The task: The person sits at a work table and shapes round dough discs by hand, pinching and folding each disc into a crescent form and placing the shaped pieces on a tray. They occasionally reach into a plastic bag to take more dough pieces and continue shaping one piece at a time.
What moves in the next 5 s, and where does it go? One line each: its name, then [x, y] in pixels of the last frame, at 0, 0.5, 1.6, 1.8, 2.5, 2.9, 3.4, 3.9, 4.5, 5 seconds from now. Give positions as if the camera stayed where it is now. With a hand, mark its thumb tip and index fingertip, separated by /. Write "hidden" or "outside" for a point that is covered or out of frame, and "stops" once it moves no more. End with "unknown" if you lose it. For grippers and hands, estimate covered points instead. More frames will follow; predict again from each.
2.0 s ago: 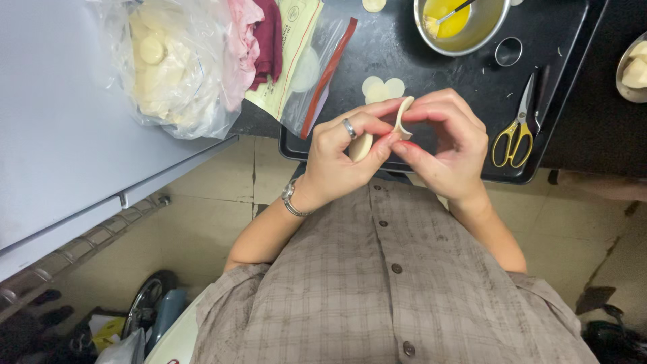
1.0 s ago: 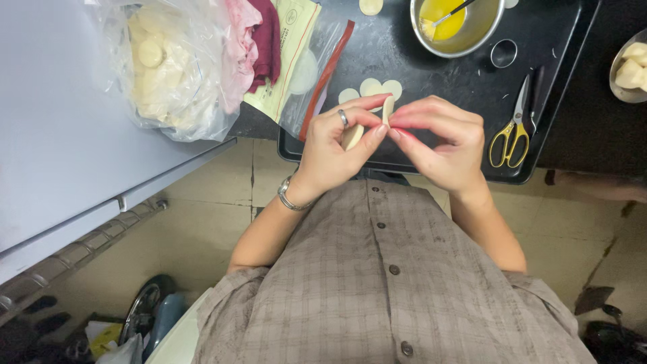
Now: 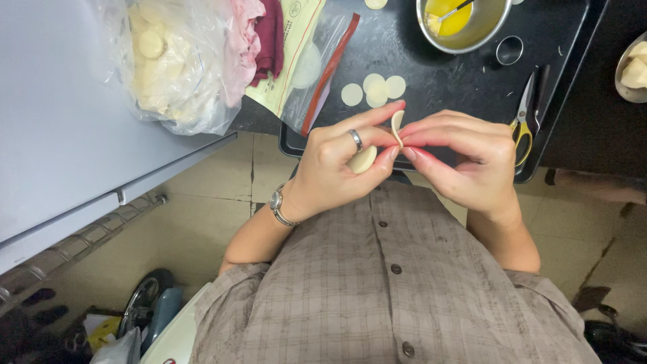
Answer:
stack of round dough wrappers: [363, 159] [367, 161] [368, 156] [366, 150] [355, 116] [344, 99] [379, 99] [406, 115] [406, 135] [406, 141]
thin round dough wrapper: [397, 127] [397, 130] [403, 125] [403, 124] [412, 98] [400, 90] stops
left hand: [393, 152]/[395, 141] [396, 154]/[393, 143] [400, 143]/[391, 133] [394, 138]/[387, 132] [383, 105]/[379, 108] [367, 90]/[355, 96] [378, 96]/[377, 75] [392, 132]/[393, 129] [402, 165]/[399, 152] [400, 173]/[396, 158]
right hand: [410, 149]/[410, 139] [411, 149]/[409, 139] [400, 150]/[409, 131] [409, 126]/[414, 122] [431, 91]/[425, 88] [410, 72]/[404, 70] [384, 117]/[395, 108] [407, 135]/[412, 126] [420, 158]/[423, 143] [421, 153]/[425, 144]

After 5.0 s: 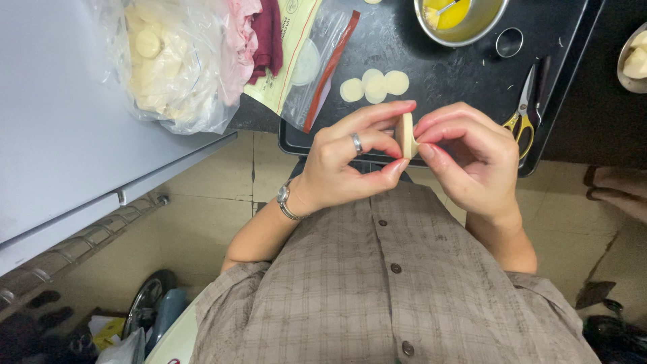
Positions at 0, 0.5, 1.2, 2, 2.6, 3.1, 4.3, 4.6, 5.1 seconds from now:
stack of round dough wrappers: [405, 135] [375, 111] [405, 124] [405, 112] stops
thin round dough wrapper: [413, 141] [407, 103] hidden hidden hidden hidden hidden hidden hidden
left hand: [400, 167]/[395, 153] [364, 123]/[359, 116] [400, 149]/[394, 139] [401, 136]/[397, 127] [400, 143]/[396, 129] [399, 147]/[397, 133] [396, 138]/[395, 128] [407, 142]/[397, 125] [405, 143]/[396, 129]
right hand: [421, 147]/[424, 138] [418, 114]/[419, 106] [415, 147]/[417, 135] [414, 139]/[420, 125] [415, 140]/[417, 128] [415, 144]/[417, 130] [414, 131]/[418, 121] [406, 140]/[409, 121] [411, 135]/[412, 123]

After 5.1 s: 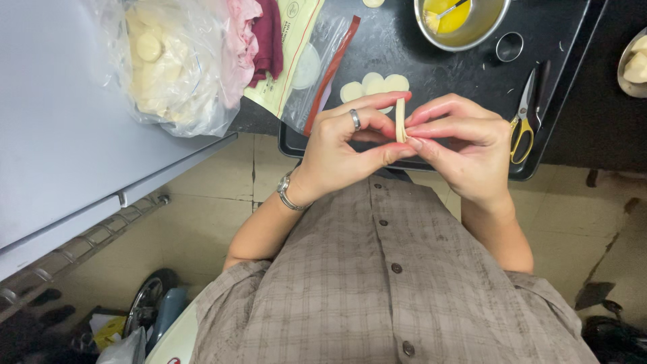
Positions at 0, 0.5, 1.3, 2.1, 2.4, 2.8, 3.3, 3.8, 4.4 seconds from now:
stack of round dough wrappers: [400, 120] [395, 118] [377, 98] [404, 111] [404, 118] [403, 117] [399, 117] stops
thin round dough wrapper: [405, 128] [412, 120] [396, 84] stops
left hand: [405, 149]/[395, 134] [392, 128]/[382, 126] [369, 90]/[378, 80] [403, 138]/[394, 130] [395, 145]/[391, 135] [396, 142]/[393, 134] [394, 142]/[389, 138] stops
right hand: [410, 141]/[411, 129] [420, 115]/[427, 114] [416, 103]/[432, 75] [411, 133]/[415, 120] [410, 140]/[414, 128] [410, 137]/[413, 127] [410, 137]/[411, 127] [410, 141]/[411, 129] [410, 141]/[409, 132]

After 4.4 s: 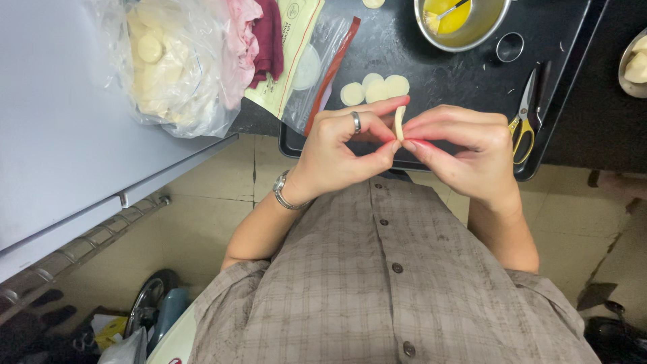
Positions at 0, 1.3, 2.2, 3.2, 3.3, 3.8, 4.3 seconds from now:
stack of round dough wrappers: [399, 122] [400, 120] [401, 113] [393, 126] [396, 129] [391, 118] [360, 101]
thin round dough wrapper: hidden hidden [410, 122] [403, 119] [409, 112] [407, 100] [396, 86]
left hand: [392, 147]/[390, 141] [395, 147]/[390, 135] [401, 139]/[398, 132] [389, 143]/[388, 136] [390, 144]/[388, 136] [381, 132]/[378, 127] [349, 107]/[346, 111]
right hand: [411, 141]/[409, 133] [404, 142]/[410, 132] [393, 144]/[405, 110] [396, 119]/[404, 111] [405, 110]/[410, 108] [406, 93]/[407, 91] [395, 87]/[406, 74]

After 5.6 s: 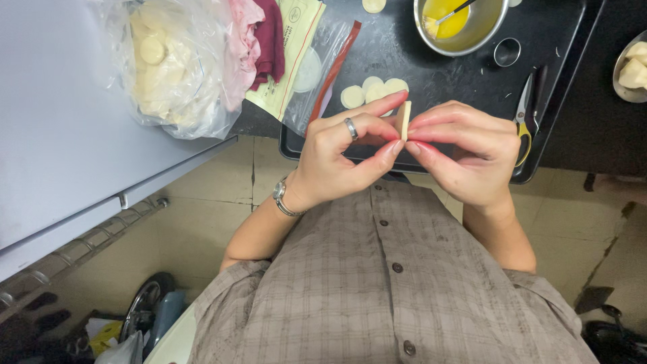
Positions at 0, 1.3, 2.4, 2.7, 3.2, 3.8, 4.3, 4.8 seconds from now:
stack of round dough wrappers: [404, 120] [400, 126] [400, 127] [401, 120] [395, 120] [364, 110] [389, 111] [391, 116]
thin round dough wrapper: hidden hidden hidden [406, 136] [404, 129] [404, 93] [396, 89] [396, 89]
left hand: [396, 147]/[394, 136] [394, 152]/[390, 142] [395, 148]/[384, 142] [394, 143]/[394, 137] [402, 141]/[396, 133] [360, 113]/[353, 119] [387, 134]/[385, 127] [391, 141]/[389, 128]
right hand: [408, 142]/[413, 130] [410, 148]/[412, 137] [407, 148]/[410, 137] [406, 149]/[417, 125] [402, 130]/[411, 123] [413, 79]/[413, 76] [400, 134]/[400, 124] [404, 136]/[406, 128]

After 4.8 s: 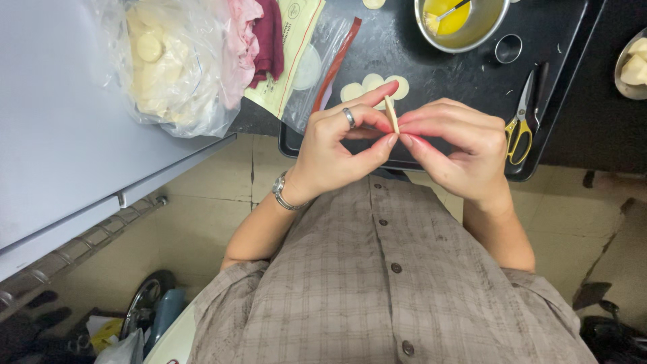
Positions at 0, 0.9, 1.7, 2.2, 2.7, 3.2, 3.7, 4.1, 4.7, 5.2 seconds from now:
stack of round dough wrappers: [391, 114] [393, 122] [393, 128] [392, 120] [364, 111] [392, 115] [392, 118] [390, 119] stops
thin round dough wrapper: hidden hidden [398, 140] [401, 126] [389, 108] hidden hidden hidden hidden hidden
left hand: [392, 140]/[390, 126] [389, 145]/[386, 136] [384, 150]/[377, 147] [394, 150]/[388, 138] [361, 117]/[354, 120] [389, 139]/[391, 130] [390, 143]/[392, 133] [387, 145]/[389, 135] [387, 147]/[386, 138] [387, 150]/[386, 141]
right hand: [405, 134]/[406, 126] [406, 143]/[407, 133] [408, 140]/[413, 132] [398, 131]/[406, 121] [410, 111]/[422, 88] [403, 137]/[405, 125] [404, 139]/[406, 129] [403, 142]/[405, 132] [405, 147]/[401, 134] [402, 147]/[400, 136]

